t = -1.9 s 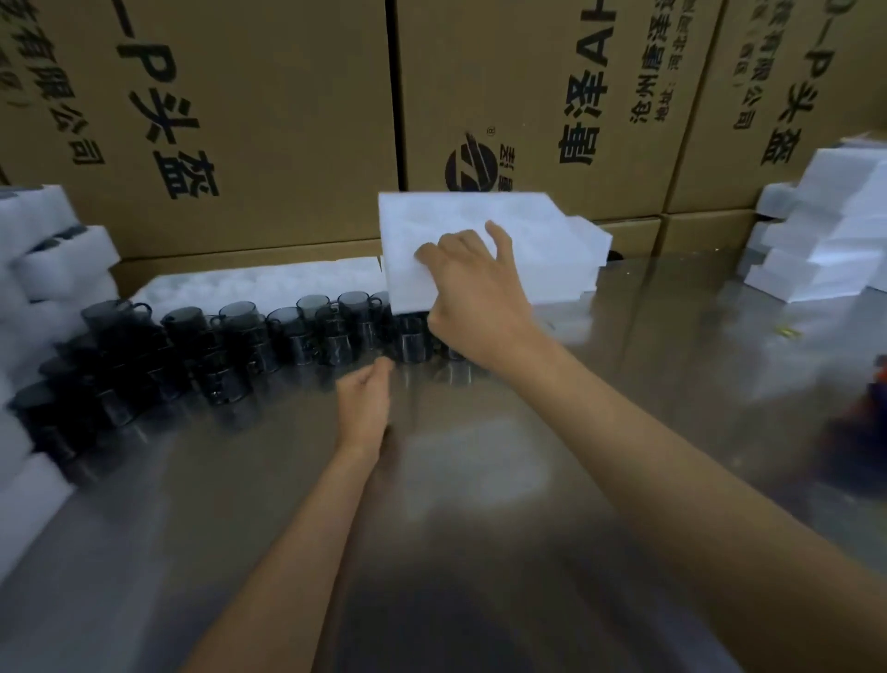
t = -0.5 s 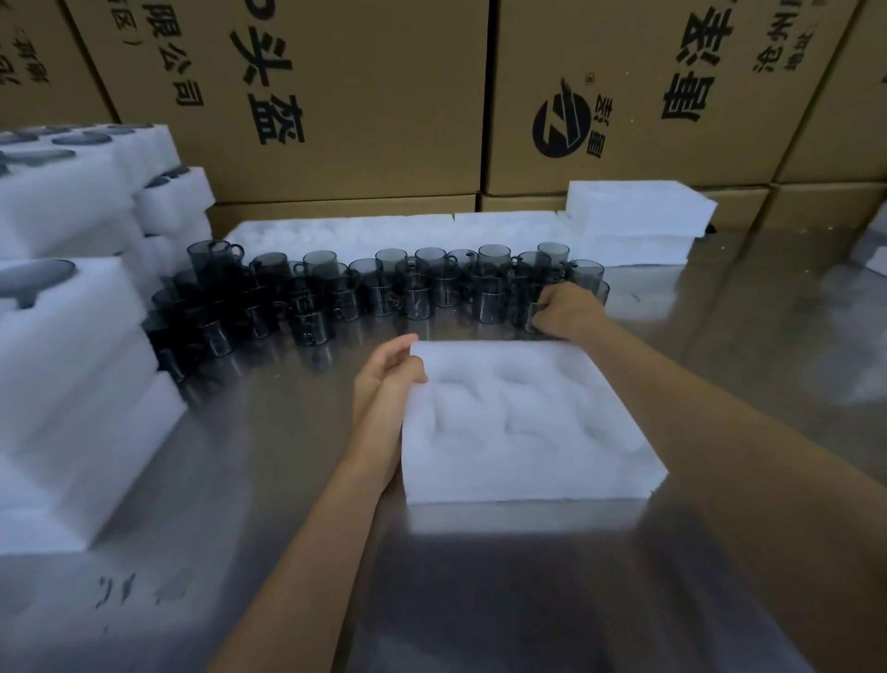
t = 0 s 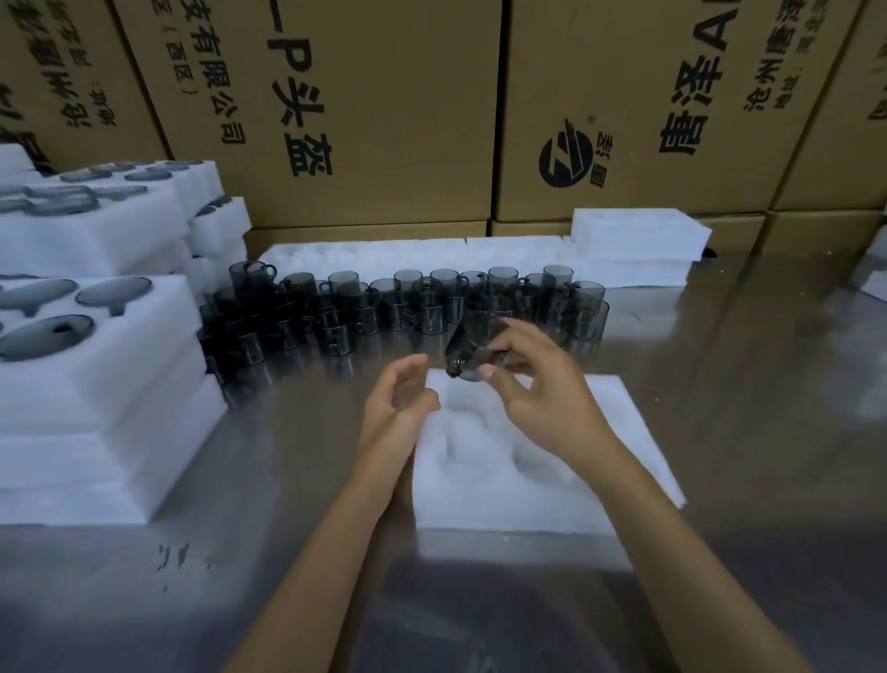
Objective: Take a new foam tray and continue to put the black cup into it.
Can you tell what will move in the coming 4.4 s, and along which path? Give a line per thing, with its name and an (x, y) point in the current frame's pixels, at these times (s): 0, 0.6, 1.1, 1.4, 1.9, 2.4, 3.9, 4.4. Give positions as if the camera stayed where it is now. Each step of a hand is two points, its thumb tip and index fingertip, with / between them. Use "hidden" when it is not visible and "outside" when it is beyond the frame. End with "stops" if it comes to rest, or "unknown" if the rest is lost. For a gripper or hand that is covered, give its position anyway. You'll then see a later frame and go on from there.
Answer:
smoky black glass cup: (474, 347) (476, 378) (473, 387) (468, 398) stops
smoky black glass cup: (335, 340) (335, 340) (335, 340) (335, 340) (335, 340) (338, 339) (533, 383) (531, 400)
left hand: (439, 407)/(438, 362) (476, 405)/(460, 341) (482, 408)/(456, 354) (445, 402)/(445, 372) (357, 399)/(338, 353) (327, 357)/(338, 331) (549, 412)/(525, 356) (517, 394)/(517, 375)
right hand: (480, 370)/(479, 366) (492, 404)/(487, 326) (516, 400)/(488, 351) (510, 422)/(479, 365) (524, 387)/(514, 345) (531, 390)/(524, 369) (554, 363)/(538, 355) (547, 388)/(528, 371)

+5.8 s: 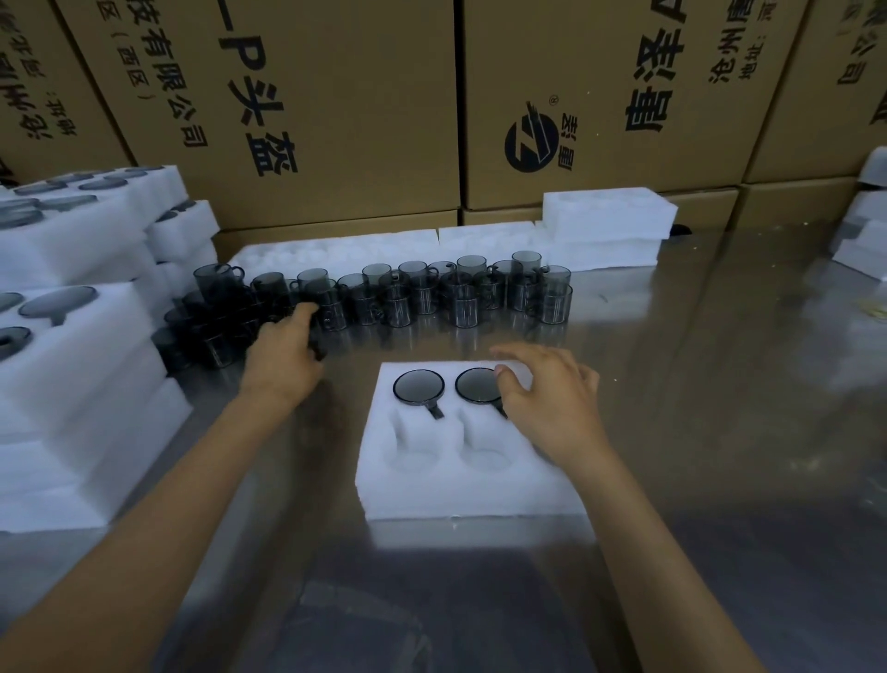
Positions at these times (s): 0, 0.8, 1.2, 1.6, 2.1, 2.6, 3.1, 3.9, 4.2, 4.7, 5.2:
smoky black glass cup: (310, 341) (480, 340) (553, 352) (552, 370) (547, 384) (538, 383) stops
smoky black glass cup: (552, 305) (552, 305) (552, 305) (552, 305) (552, 305) (552, 305) (559, 301) (564, 335) (560, 382) (562, 435) (548, 433)
left hand: (305, 354)/(311, 308) (465, 371)/(495, 288) (569, 384)/(558, 312) (566, 393)/(541, 330) (538, 381)/(531, 357) (514, 321)/(519, 312) (555, 328)/(551, 317) (551, 346)/(561, 338) (542, 411)/(537, 333) (551, 442)/(558, 408) (522, 421)/(524, 382)
right hand: (503, 367)/(489, 347) (486, 379)/(487, 309) (565, 336)/(538, 315) (560, 350)/(540, 340) (547, 369)/(546, 349) (580, 337)/(559, 349) (596, 340)/(566, 352) (548, 368)/(561, 320) (533, 418)/(572, 364) (539, 459)/(565, 403) (559, 435)/(548, 386)

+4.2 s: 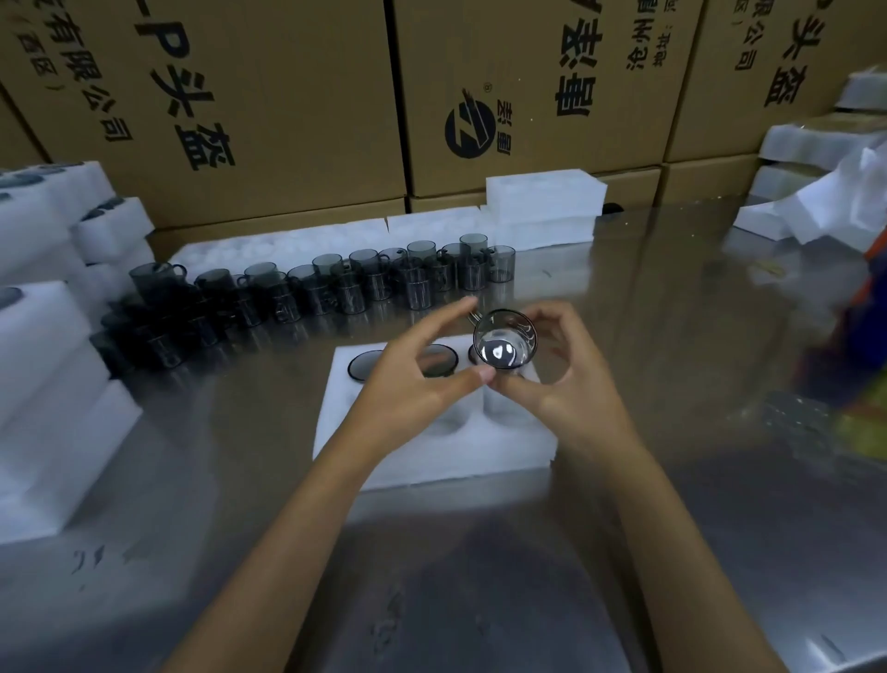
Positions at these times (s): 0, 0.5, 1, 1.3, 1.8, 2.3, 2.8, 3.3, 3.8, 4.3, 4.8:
smoky black glass cup: (504, 341) (509, 389) (499, 392) (472, 375) stops
smoky black glass cup: (417, 291) (417, 291) (417, 291) (417, 291) (419, 292) (421, 274) (406, 350) (411, 375) (416, 391) stops
left hand: (490, 369)/(481, 299) (500, 396)/(505, 366) (475, 383)/(474, 348) (439, 358)/(447, 340) (410, 300)/(416, 287) (438, 292)/(421, 278) (367, 320)/(370, 299) (372, 354)/(383, 345) (390, 379)/(392, 366) (288, 352)/(297, 335) (347, 312)/(350, 299)
right hand: (484, 377)/(514, 325) (492, 414)/(511, 361) (510, 394)/(496, 350) (495, 338)/(496, 331) (513, 314)/(505, 311) (494, 310)/(491, 283) (398, 381)/(405, 322) (401, 398)/(398, 361) (426, 376)/(420, 340) (502, 317)/(492, 317) (502, 315)/(490, 314)

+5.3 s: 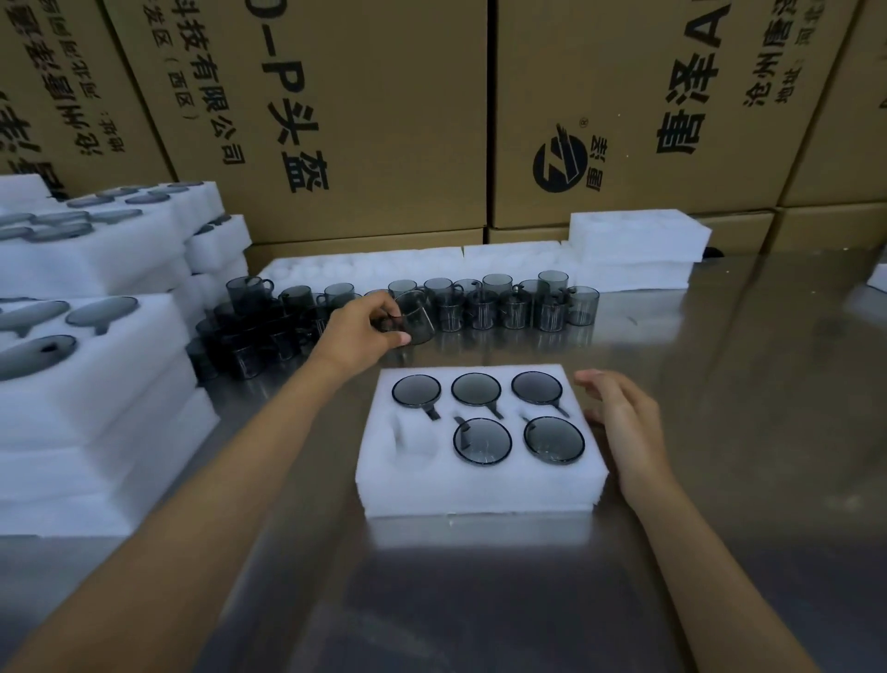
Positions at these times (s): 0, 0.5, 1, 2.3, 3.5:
white foam tray with six pockets: (480, 438) (480, 438) (480, 438) (481, 435) (277, 315)
smoky black glass cup: (416, 391) (416, 391) (416, 391) (417, 387) (224, 234)
smoky black glass cup: (475, 389) (475, 389) (475, 389) (479, 386) (317, 257)
smoky black glass cup: (536, 387) (536, 387) (536, 387) (539, 387) (394, 280)
smoky black glass cup: (553, 440) (553, 440) (553, 440) (546, 439) (371, 318)
smoky black glass cup: (482, 441) (482, 441) hidden (492, 438) (309, 288)
smoky black glass cup: (410, 321) (388, 394) (397, 435) (415, 441) (172, 263)
left hand: (410, 339)/(397, 324) (388, 425)/(376, 394) (392, 457)/(407, 392) (406, 433)/(418, 408) (311, 379)/(354, 392)
right hand: (590, 379)/(575, 376) (405, 394)/(404, 340) (423, 416)/(418, 418) (572, 392)/(573, 437) (391, 299)/(365, 288)

